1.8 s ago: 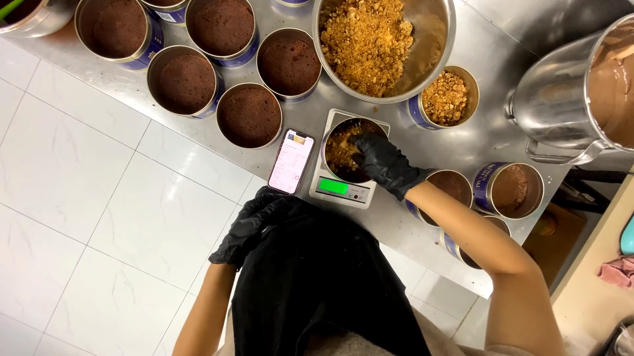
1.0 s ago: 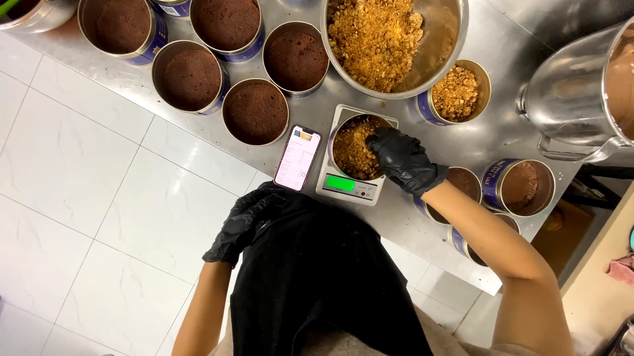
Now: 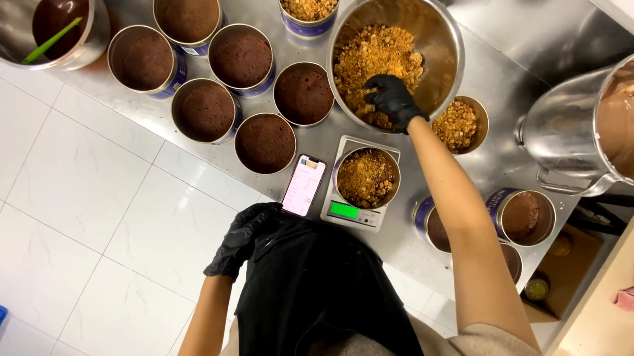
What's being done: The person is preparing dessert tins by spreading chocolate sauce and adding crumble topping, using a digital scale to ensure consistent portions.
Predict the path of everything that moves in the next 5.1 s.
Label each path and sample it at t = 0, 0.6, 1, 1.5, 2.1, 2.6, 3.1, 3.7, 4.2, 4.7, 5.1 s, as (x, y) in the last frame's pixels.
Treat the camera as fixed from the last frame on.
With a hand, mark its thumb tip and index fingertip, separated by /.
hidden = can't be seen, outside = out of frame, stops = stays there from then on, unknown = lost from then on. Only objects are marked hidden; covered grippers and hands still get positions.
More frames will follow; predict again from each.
handful of golden crumble: (372, 95) (381, 98) (399, 79) (356, 162) (363, 170) hidden hidden hidden hidden hidden hidden
handful of golden crumble: hidden hidden hidden hidden hidden hidden hidden hidden hidden (393, 100) (404, 80)
right hand: (369, 99)/(365, 84) (376, 87)/(373, 83) (398, 76)/(392, 63) (356, 169)/(349, 155) (379, 172)/(376, 160) (369, 172)/(359, 159) (354, 186)/(343, 167) (371, 195)/(365, 182) (376, 180)/(370, 175) (386, 112)/(392, 91) (397, 86)/(398, 75)

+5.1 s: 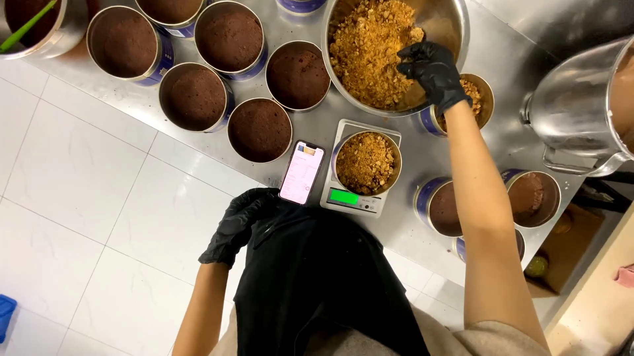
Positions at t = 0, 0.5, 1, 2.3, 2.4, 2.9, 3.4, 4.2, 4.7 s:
handful of golden crumble: (406, 61) (365, 154) (380, 145) hidden hidden hidden hidden hidden hidden
handful of golden crumble: hidden hidden hidden hidden (401, 69) (411, 62) (377, 144) (375, 150) (374, 144)
right hand: (399, 68)/(401, 56) (368, 162)/(363, 151) (387, 149)/(382, 138) (407, 69)/(414, 42) (398, 78)/(405, 63) (407, 77)/(409, 62) (374, 153)/(369, 137) (372, 158)/(371, 142) (389, 156)/(373, 138)

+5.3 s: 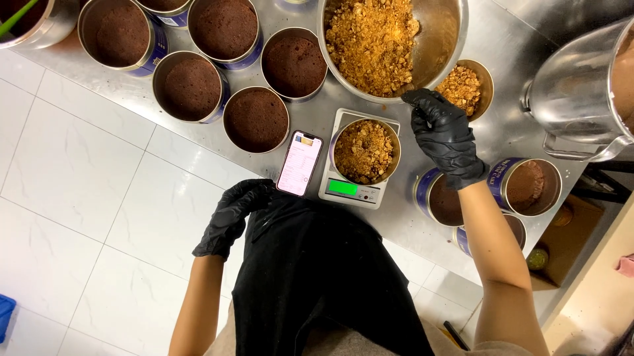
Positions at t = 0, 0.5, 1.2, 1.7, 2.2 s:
right hand: (417, 113)/(406, 94) (396, 72)/(390, 63) (379, 86)/(382, 78) (416, 147)/(420, 137) (391, 157)/(398, 149)

